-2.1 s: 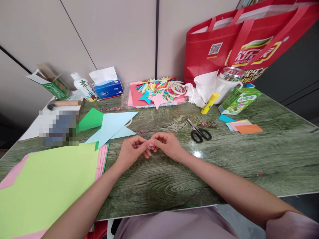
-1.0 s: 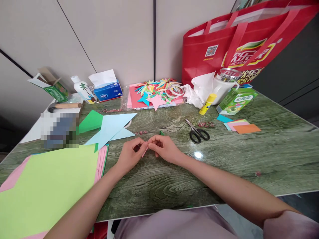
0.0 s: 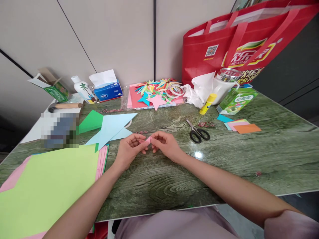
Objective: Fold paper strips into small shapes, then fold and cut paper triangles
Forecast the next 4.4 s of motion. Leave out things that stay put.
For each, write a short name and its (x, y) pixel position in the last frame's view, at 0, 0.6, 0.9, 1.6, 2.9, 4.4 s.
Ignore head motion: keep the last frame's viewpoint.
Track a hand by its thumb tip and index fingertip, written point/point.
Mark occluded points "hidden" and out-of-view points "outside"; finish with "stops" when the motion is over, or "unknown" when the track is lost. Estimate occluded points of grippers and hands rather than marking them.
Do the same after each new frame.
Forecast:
small pink folded paper: (148, 141) (146, 149) (148, 144) (143, 141) hidden (152, 135)
small green folded paper: (161, 133) (161, 133) (160, 134) (157, 137) (149, 139) (141, 135)
left hand: (149, 143)/(146, 140) (150, 145)/(147, 147) (151, 145)/(150, 145) (145, 139)/(145, 134) (150, 144)/(150, 140) (144, 139)/(141, 135)
right hand: (150, 140)/(150, 141) (148, 144)/(150, 147) (154, 134)/(151, 136) (156, 139)/(152, 134) (152, 139)/(153, 136) (151, 141)/(150, 141)

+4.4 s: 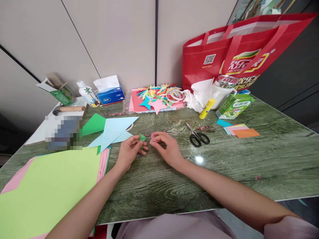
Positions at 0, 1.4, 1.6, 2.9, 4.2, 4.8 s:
small pink folded paper: (153, 138) (147, 144) stops
small green folded paper: (143, 138) (147, 139) (149, 140) (148, 146) (146, 148) (146, 148)
left hand: (146, 141)/(143, 138) (152, 147)/(148, 137) (152, 147)/(150, 138) (150, 147)/(147, 143) stops
right hand: (153, 143)/(152, 144) (150, 145)/(151, 146) (150, 145)/(152, 146) (150, 144)/(151, 145) (151, 149)/(148, 153) (151, 150)/(149, 151)

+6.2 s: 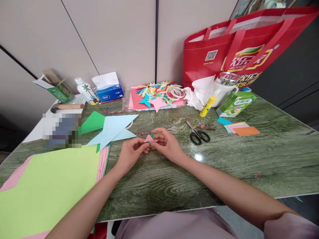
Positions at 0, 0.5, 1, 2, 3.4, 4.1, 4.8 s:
left hand: (150, 145)/(150, 145) (149, 144)/(149, 146) (151, 145)/(150, 144) (152, 144)/(151, 145) (149, 141)/(147, 144) (149, 142)/(147, 139) (150, 142)/(150, 140)
right hand: (151, 145)/(151, 134) (150, 145)/(150, 141) (151, 144)/(150, 137) (152, 142)/(149, 142) (152, 144)/(150, 146) (153, 144)/(148, 142) (150, 143)/(150, 141)

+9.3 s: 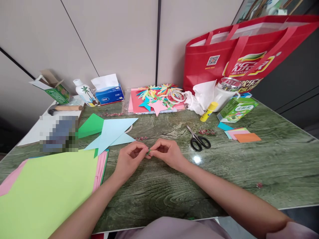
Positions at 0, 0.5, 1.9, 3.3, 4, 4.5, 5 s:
small pink folded paper: (148, 155) (146, 150) (146, 153) (145, 151) (147, 146) (149, 149) (148, 149)
left hand: (150, 150)/(149, 151) (151, 151)/(150, 141) (151, 150)/(146, 148) (150, 152)/(146, 143) (149, 149)/(145, 141) (148, 147)/(148, 147) (148, 146)/(145, 143)
right hand: (149, 153)/(151, 152) (150, 152)/(152, 151) (147, 155)/(148, 152) (149, 152)/(148, 149) (151, 149)/(148, 144) stops

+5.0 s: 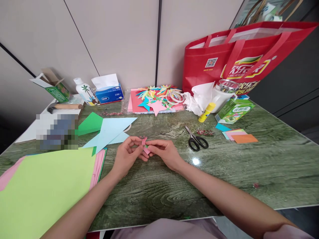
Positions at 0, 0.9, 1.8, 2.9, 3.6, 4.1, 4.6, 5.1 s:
left hand: (146, 145)/(143, 141) (147, 146)/(148, 151) (146, 148)/(146, 152) (147, 149)/(145, 153) (147, 148)/(146, 153) (149, 147)/(148, 151) (149, 147)/(149, 150) (147, 149)/(143, 146)
right hand: (148, 148)/(144, 144) (147, 150)/(148, 149) (147, 149)/(146, 147) (150, 148)/(144, 148) (147, 154)/(145, 154) (147, 152)/(148, 150) (148, 152)/(149, 148) (148, 152)/(145, 151)

